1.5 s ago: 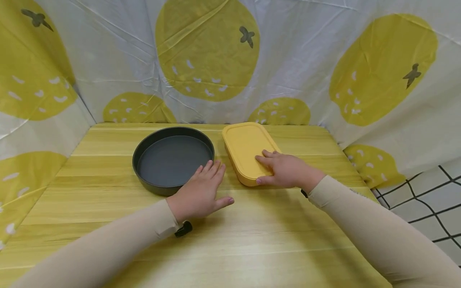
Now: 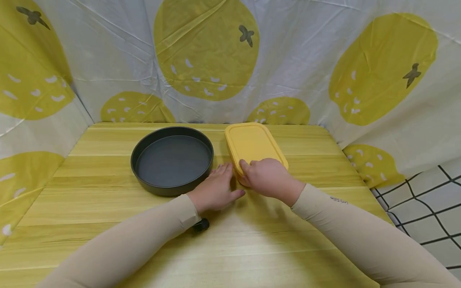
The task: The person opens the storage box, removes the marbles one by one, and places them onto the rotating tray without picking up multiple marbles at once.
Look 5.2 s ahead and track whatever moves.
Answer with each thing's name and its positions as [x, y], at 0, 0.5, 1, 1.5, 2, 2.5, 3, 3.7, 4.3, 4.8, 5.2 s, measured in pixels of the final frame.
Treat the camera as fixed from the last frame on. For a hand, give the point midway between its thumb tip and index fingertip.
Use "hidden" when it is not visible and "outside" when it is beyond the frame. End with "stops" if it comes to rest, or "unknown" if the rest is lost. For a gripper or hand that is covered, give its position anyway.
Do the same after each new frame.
yellow storage box lid: [256, 150] [255, 146] [259, 138] [269, 128] [283, 140] [291, 142] [296, 147] [300, 153] [297, 157] [295, 147] [295, 147]
left hand: [243, 177] [247, 170] [245, 166] [243, 164] unknown
right hand: [249, 173] [252, 166] [263, 150] [282, 140] [299, 139] [313, 144] [325, 160] [328, 175] [326, 169] [312, 152] [287, 133]

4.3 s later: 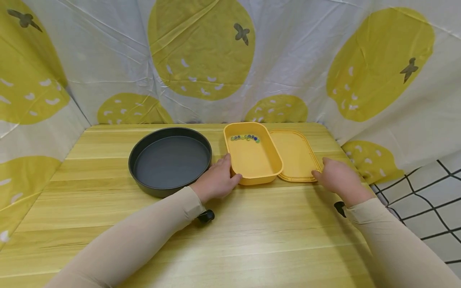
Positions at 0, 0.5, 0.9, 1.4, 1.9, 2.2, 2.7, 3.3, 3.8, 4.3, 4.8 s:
yellow storage box lid: [295, 155] [288, 146] stops
green glass marble: [232, 138] [232, 138] [232, 138] [232, 138] [232, 138] [232, 138] [232, 138] [232, 138] [232, 139] [232, 131] [208, 133]
left hand: [240, 163] [222, 156] [171, 144] [146, 155] [143, 156] stops
right hand: [325, 166] [310, 150] [284, 131] [263, 125] [251, 126] [245, 129] [237, 136] [237, 139] [238, 143] [236, 132] [214, 135]

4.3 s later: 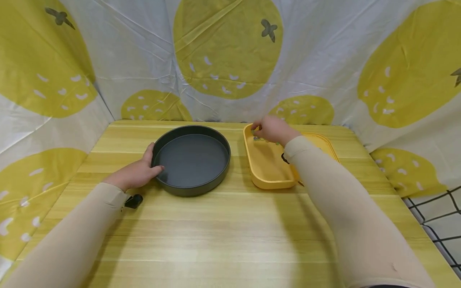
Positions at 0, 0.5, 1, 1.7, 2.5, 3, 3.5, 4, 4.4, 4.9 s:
green glass marble: [254, 132] [230, 134] [204, 141] [181, 139] stops
right hand: [257, 133] [234, 136] [208, 142] [204, 145] [258, 130] [260, 137] [261, 139] [261, 144] [259, 146] [257, 147]

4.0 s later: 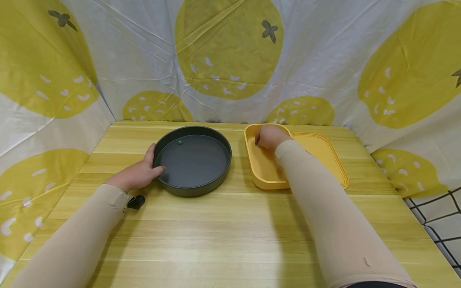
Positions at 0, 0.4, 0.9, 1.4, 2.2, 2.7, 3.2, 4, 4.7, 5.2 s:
blue glass marble: [256, 143] [254, 145] [251, 146] [250, 145] [252, 141] [230, 137] [208, 146] [173, 149] stops
right hand: [262, 144] [259, 146] [258, 148] [255, 148] [256, 142] [235, 139] [213, 148] [256, 135] [266, 139] [262, 145]

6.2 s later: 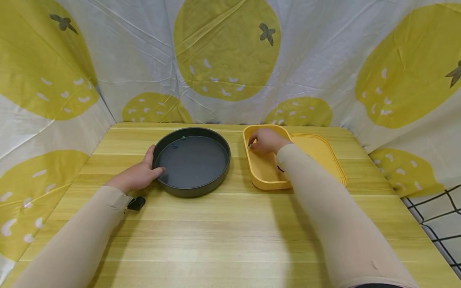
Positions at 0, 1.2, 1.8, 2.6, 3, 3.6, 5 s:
blue glass marble: [251, 146] [219, 145] [212, 148] [210, 147] [190, 137] stops
right hand: [255, 147] [225, 148] [217, 150] [215, 150] [215, 150] [248, 133] [265, 143]

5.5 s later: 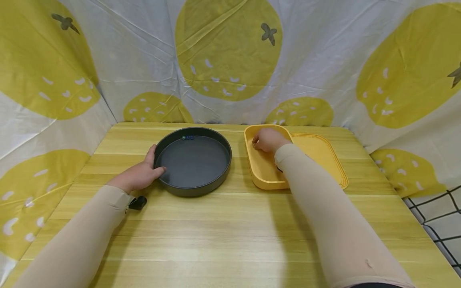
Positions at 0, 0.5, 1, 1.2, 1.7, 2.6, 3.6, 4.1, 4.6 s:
yellow glass marble: [254, 143] [252, 135] [243, 132] [238, 135] [227, 142] [218, 148] [211, 158] stops
right hand: [259, 146] [256, 136] [245, 133] [240, 135] [229, 143] [221, 148] [222, 149] [233, 139] [255, 133]

